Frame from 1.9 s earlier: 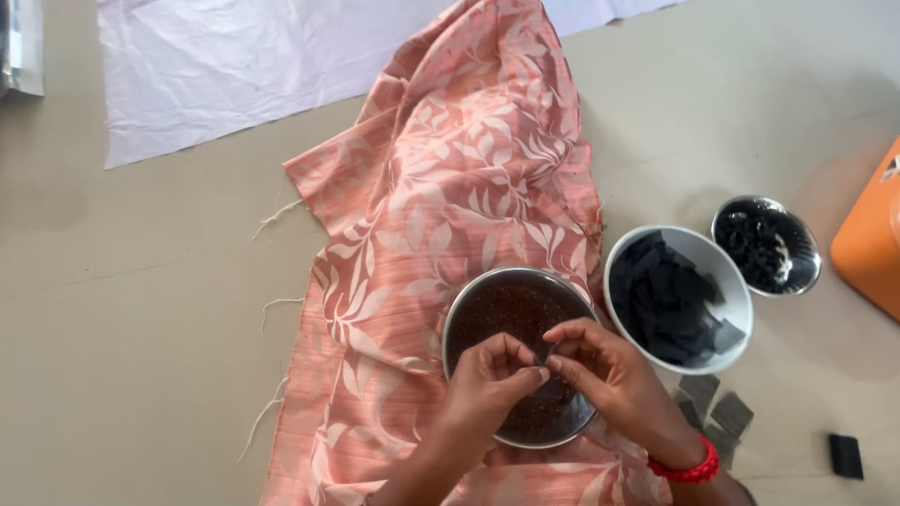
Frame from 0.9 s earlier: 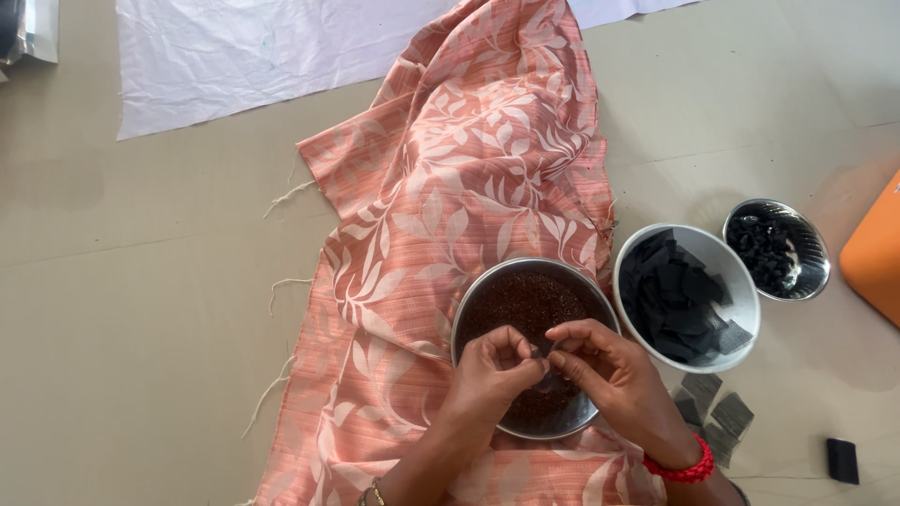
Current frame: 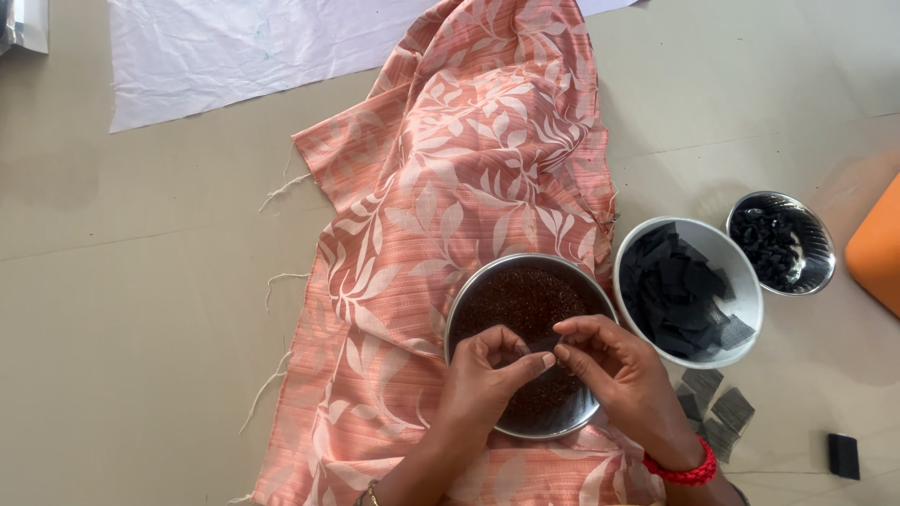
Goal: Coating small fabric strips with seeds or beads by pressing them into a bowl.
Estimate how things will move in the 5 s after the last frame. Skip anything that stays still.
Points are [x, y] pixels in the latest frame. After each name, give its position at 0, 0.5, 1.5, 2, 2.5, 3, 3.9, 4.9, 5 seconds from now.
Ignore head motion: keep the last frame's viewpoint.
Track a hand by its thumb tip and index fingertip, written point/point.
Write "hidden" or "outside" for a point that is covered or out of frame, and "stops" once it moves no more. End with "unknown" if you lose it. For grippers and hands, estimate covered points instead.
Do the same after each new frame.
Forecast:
small black mesh fabric strip: [546, 347] [544, 354] [530, 351] [524, 355] [526, 358] stops
left hand: [546, 358]/[531, 360] [527, 345]/[529, 339] [508, 338]/[525, 332] [514, 343]/[533, 338] [514, 344]/[532, 337] [515, 344]/[532, 336] [508, 341]/[527, 333] [514, 352]/[530, 347] [516, 352]/[533, 347]
right hand: [565, 355]/[558, 333] [565, 353]/[558, 332] [571, 345]/[560, 333] [555, 362]/[537, 344] [554, 362]/[544, 343] [563, 384]/[546, 353] [545, 375]/[550, 367] [550, 366]/[545, 358] [552, 365]/[547, 357]

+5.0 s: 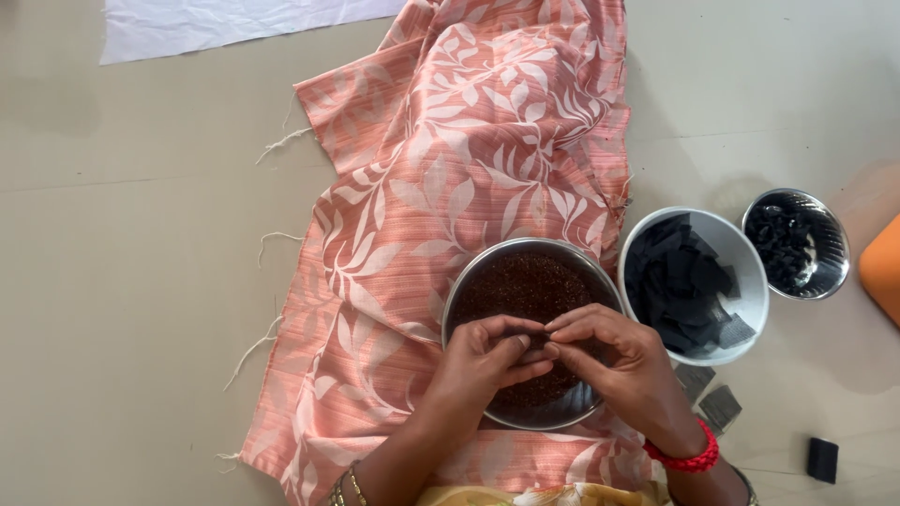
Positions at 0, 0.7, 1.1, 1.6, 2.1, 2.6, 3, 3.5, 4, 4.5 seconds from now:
small black mesh fabric strip: [540, 340] [550, 343] [550, 344] [546, 345] [554, 345] [560, 352] [553, 353] [563, 356] [544, 360] [562, 353]
left hand: [524, 334]/[541, 331] [537, 344]/[539, 335] [537, 344]/[541, 339] [537, 356]/[535, 340] [542, 358]/[536, 329] [549, 353]/[552, 334] [548, 353]/[551, 341] [554, 367]/[553, 348] [539, 354]/[541, 347] [559, 369]/[557, 360]
right hand: [561, 352]/[556, 344] [571, 354]/[569, 343] [569, 353]/[560, 339] [554, 354]/[545, 326] [570, 349]/[557, 338] [570, 355]/[551, 345] [563, 363]/[548, 353] [569, 345]/[564, 336] [554, 385]/[548, 363] [577, 349]/[573, 344]

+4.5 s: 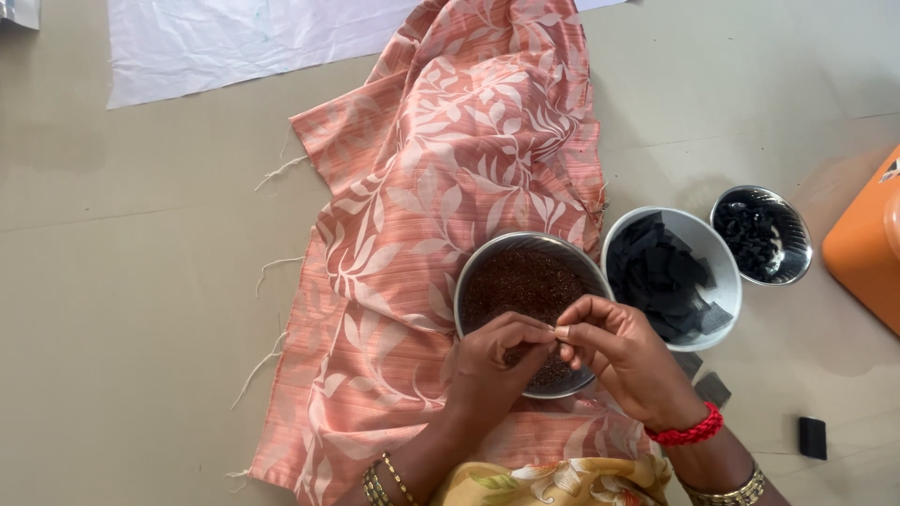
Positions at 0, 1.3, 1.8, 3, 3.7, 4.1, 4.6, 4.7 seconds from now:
small black mesh fabric strip: [554, 333] [552, 344] [539, 350] [550, 352] [539, 341] [542, 325] [560, 330] [564, 325]
left hand: [551, 346]/[549, 338] [550, 353]/[545, 337] [540, 348]/[534, 334] [547, 361]/[539, 341] [538, 346]/[531, 330] [535, 328]/[541, 320] [550, 341]/[551, 331] [560, 343]/[558, 327]
right hand: [568, 329]/[564, 326] [559, 341]/[552, 335] [560, 363]/[545, 346] [554, 342]/[547, 328] [575, 362]/[545, 325] [560, 339]/[558, 316] [566, 334]/[570, 312] [570, 336]/[574, 315]

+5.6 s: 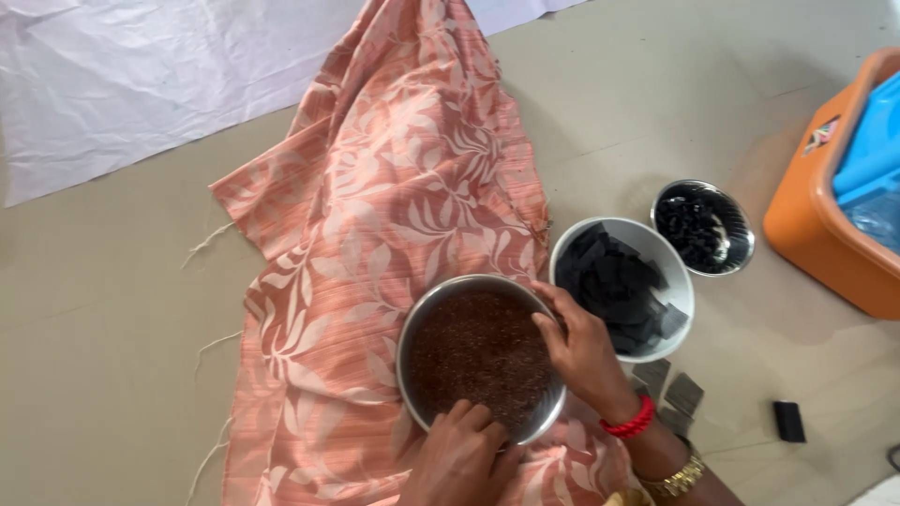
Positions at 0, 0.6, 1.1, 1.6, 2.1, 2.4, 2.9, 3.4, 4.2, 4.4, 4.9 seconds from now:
stack of black fabric squares: hidden hidden hidden [629, 259] [666, 269] [666, 281] [499, 333] [446, 328] [422, 368] stops
small black mesh fabric strip: hidden hidden hidden hidden hidden hidden hidden [415, 380] [437, 387] [430, 389] [434, 405]
left hand: [519, 457]/[504, 447] [516, 458]/[489, 447] [480, 444]/[482, 435] [483, 433]/[487, 425] [496, 446]/[486, 427] [477, 459]/[478, 445] [438, 401]/[433, 391] [406, 369]/[410, 369] [420, 380]/[422, 365] [412, 381]/[419, 369] [413, 392]/[426, 377]
right hand: [532, 316]/[531, 285] [546, 315]/[539, 290] [607, 287]/[618, 258] [639, 271]/[632, 263] [670, 273]/[670, 263] [668, 283]/[665, 272] [525, 324]/[511, 311] [468, 335]/[456, 317] [448, 370]/[441, 357] [447, 381]/[441, 368] [475, 421]/[472, 418]

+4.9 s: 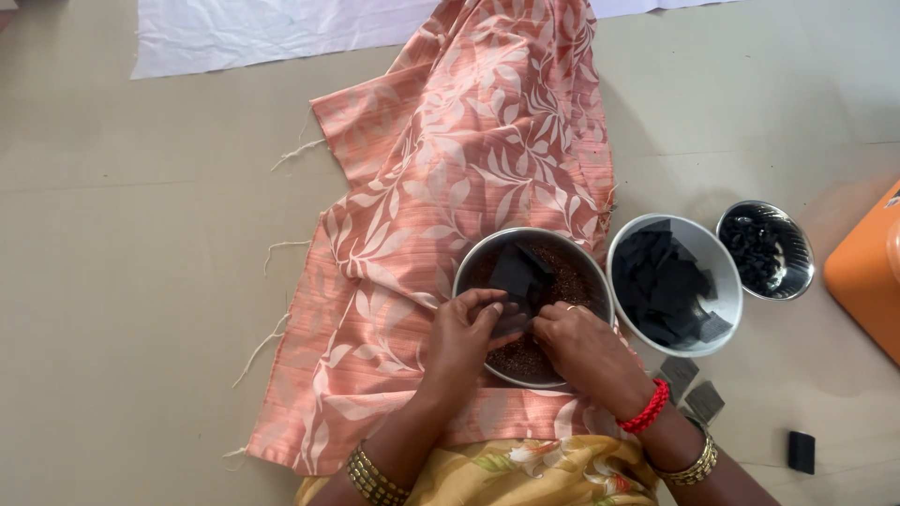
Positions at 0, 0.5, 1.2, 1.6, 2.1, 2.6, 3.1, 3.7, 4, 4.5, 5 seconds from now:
small black mesh fabric strip: [510, 319] [523, 331] [526, 335] [527, 333] [530, 330] [543, 322] [539, 325] [538, 322] [538, 317] [548, 314] [548, 327]
left hand: [496, 302]/[505, 296] [517, 316]/[529, 312] [512, 317]/[525, 312] [514, 317]/[527, 313] [519, 321]/[533, 318] [530, 318]/[540, 319] [525, 326]/[530, 321] [532, 329]/[529, 316] [534, 332]/[530, 304] [537, 329]/[534, 302] [539, 330]/[541, 315]
right hand: [543, 342]/[541, 338] [542, 330]/[529, 316] [550, 340]/[554, 333] [545, 332]/[540, 317] [549, 337]/[542, 327] [556, 326]/[554, 319] [554, 336]/[545, 311] [549, 332]/[543, 314] [552, 327]/[544, 311] [560, 325]/[549, 309] [556, 330]/[543, 321]

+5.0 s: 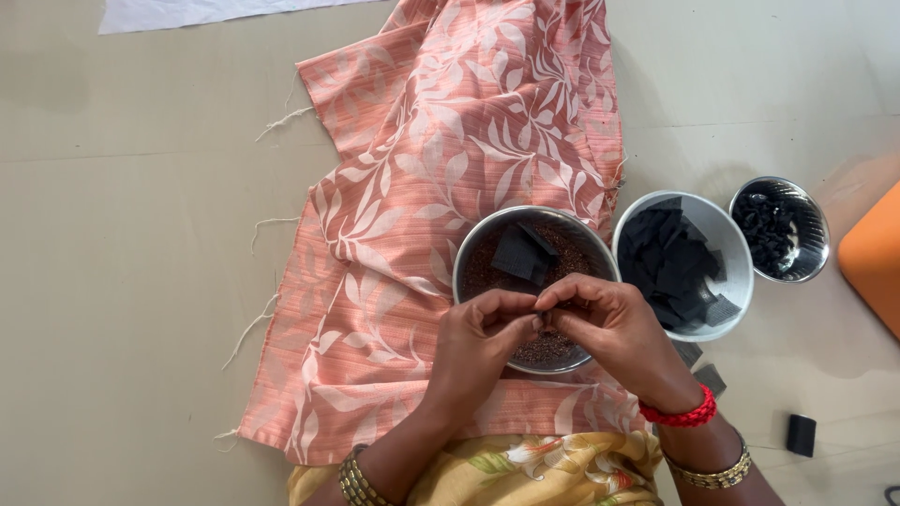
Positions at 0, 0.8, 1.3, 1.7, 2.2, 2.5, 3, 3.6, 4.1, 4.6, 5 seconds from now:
small black mesh fabric strip: [544, 316] [545, 306] [540, 316] [540, 322] [538, 337] [548, 331] [523, 329] [545, 322] [530, 324] [549, 328] [520, 320]
left hand: [534, 320]/[537, 304] [542, 340]/[541, 320] [529, 311]/[536, 299] [535, 323]/[537, 315] [534, 336]/[535, 329] [544, 341]/[543, 332] [531, 335]/[521, 323] [546, 347]/[542, 336] [528, 328]/[520, 313] [545, 352]/[543, 346] [525, 318]/[530, 330]
right hand: [553, 320]/[540, 311] [555, 321]/[545, 308] [562, 326]/[547, 316] [553, 327]/[545, 315] [564, 352]/[546, 340] [557, 331]/[553, 329] [559, 366]/[520, 320] [554, 323]/[553, 307] [543, 350]/[530, 296] [560, 324]/[537, 296] [547, 331]/[523, 310]

